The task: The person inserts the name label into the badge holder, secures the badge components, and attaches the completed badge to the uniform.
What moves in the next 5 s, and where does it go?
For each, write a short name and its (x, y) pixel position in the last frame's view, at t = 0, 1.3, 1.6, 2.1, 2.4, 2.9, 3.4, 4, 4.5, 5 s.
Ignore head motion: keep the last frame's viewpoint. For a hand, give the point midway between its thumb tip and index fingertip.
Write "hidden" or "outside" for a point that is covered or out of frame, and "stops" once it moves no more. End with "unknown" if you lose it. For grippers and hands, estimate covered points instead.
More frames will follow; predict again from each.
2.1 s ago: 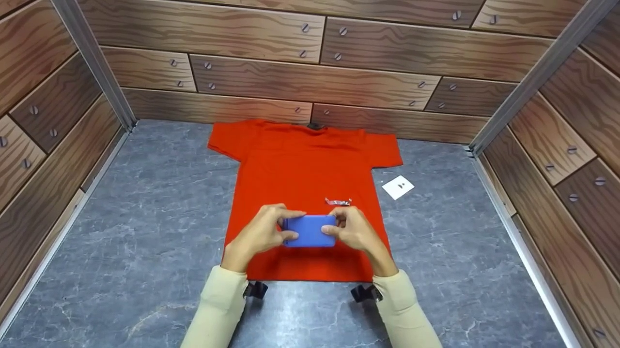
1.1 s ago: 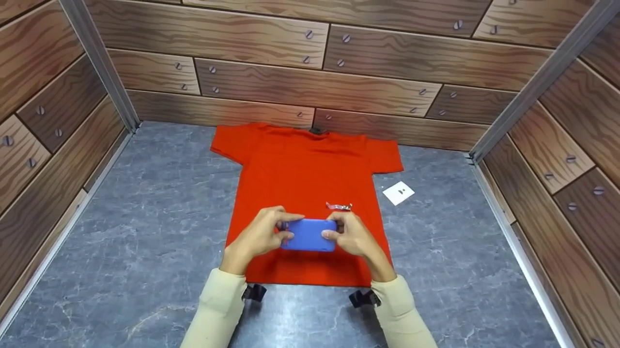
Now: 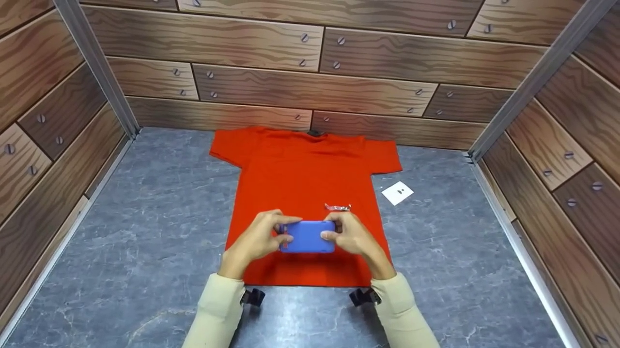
blue badge back plate: (311, 237) (316, 236) (316, 236) (319, 238) (319, 239) (321, 238) (321, 237) (322, 235) stops
right hand: (329, 235) (334, 235) (334, 235) (335, 236) (335, 237) (337, 236) (338, 235) (342, 231) stops

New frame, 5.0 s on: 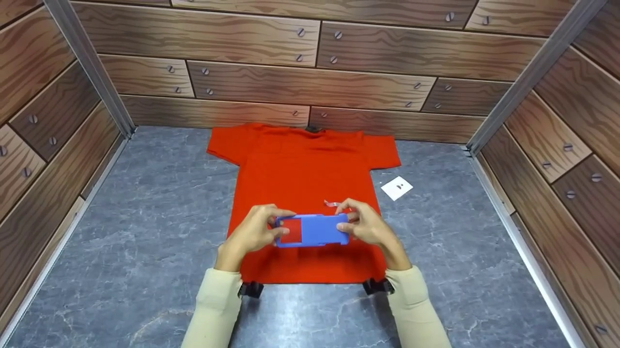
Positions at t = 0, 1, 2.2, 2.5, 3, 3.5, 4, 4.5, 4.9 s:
blue badge holder frame: (300, 231) (289, 227) stops
blue badge back plate: (325, 230) (333, 227) (344, 225) (344, 226) stops
right hand: (345, 225) (352, 222) (363, 222) stops

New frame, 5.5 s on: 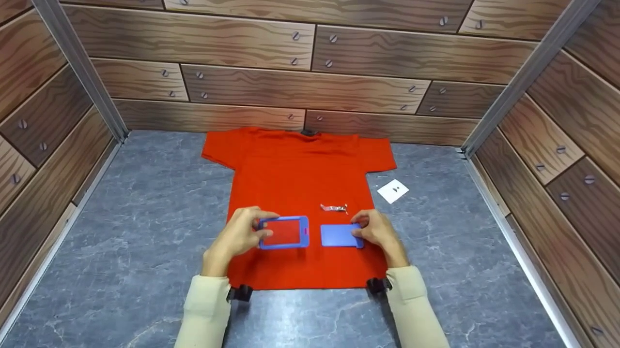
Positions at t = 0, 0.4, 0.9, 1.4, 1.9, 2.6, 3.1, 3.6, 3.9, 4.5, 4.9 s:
right hand: (360, 231) (360, 231) (367, 224) (392, 201) (404, 194) (402, 199) (400, 202) stops

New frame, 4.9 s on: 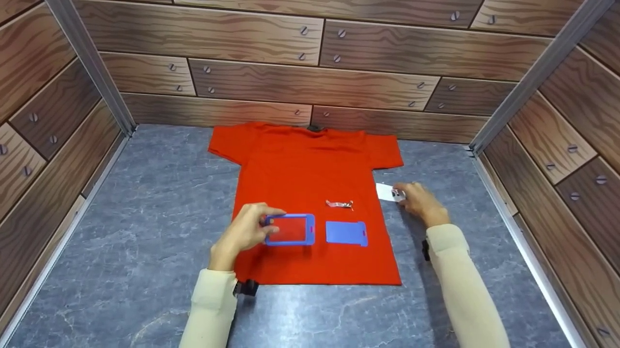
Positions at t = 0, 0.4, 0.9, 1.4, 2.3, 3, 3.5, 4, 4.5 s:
white name label: (391, 193) (391, 194) (392, 191) (391, 192) (390, 194) (391, 192) (388, 191) (368, 199) (355, 209)
right hand: (403, 201) (404, 202) (405, 198) (405, 205) (407, 208) (410, 201) (401, 192) (381, 199) (367, 210)

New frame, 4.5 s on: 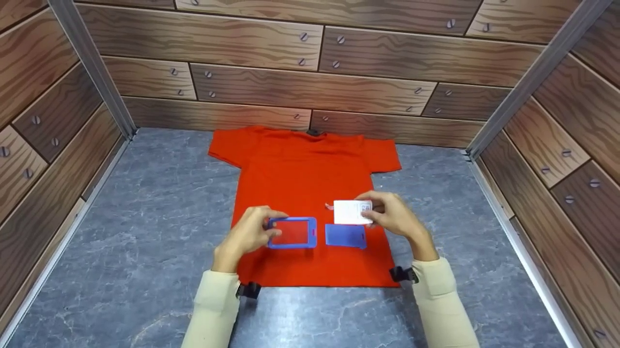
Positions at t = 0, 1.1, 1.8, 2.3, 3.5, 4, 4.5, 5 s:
blue badge holder frame: (292, 233) (296, 233) (299, 234) (299, 234) (308, 236) stops
white name label: (354, 212) (329, 230) (325, 233) (322, 234) (313, 236) (311, 238) stops
left hand: (296, 229) (300, 230) (303, 231) (302, 232) (310, 234) stops
right hand: (366, 212) (341, 229) (338, 232) (336, 233) (331, 235) stops

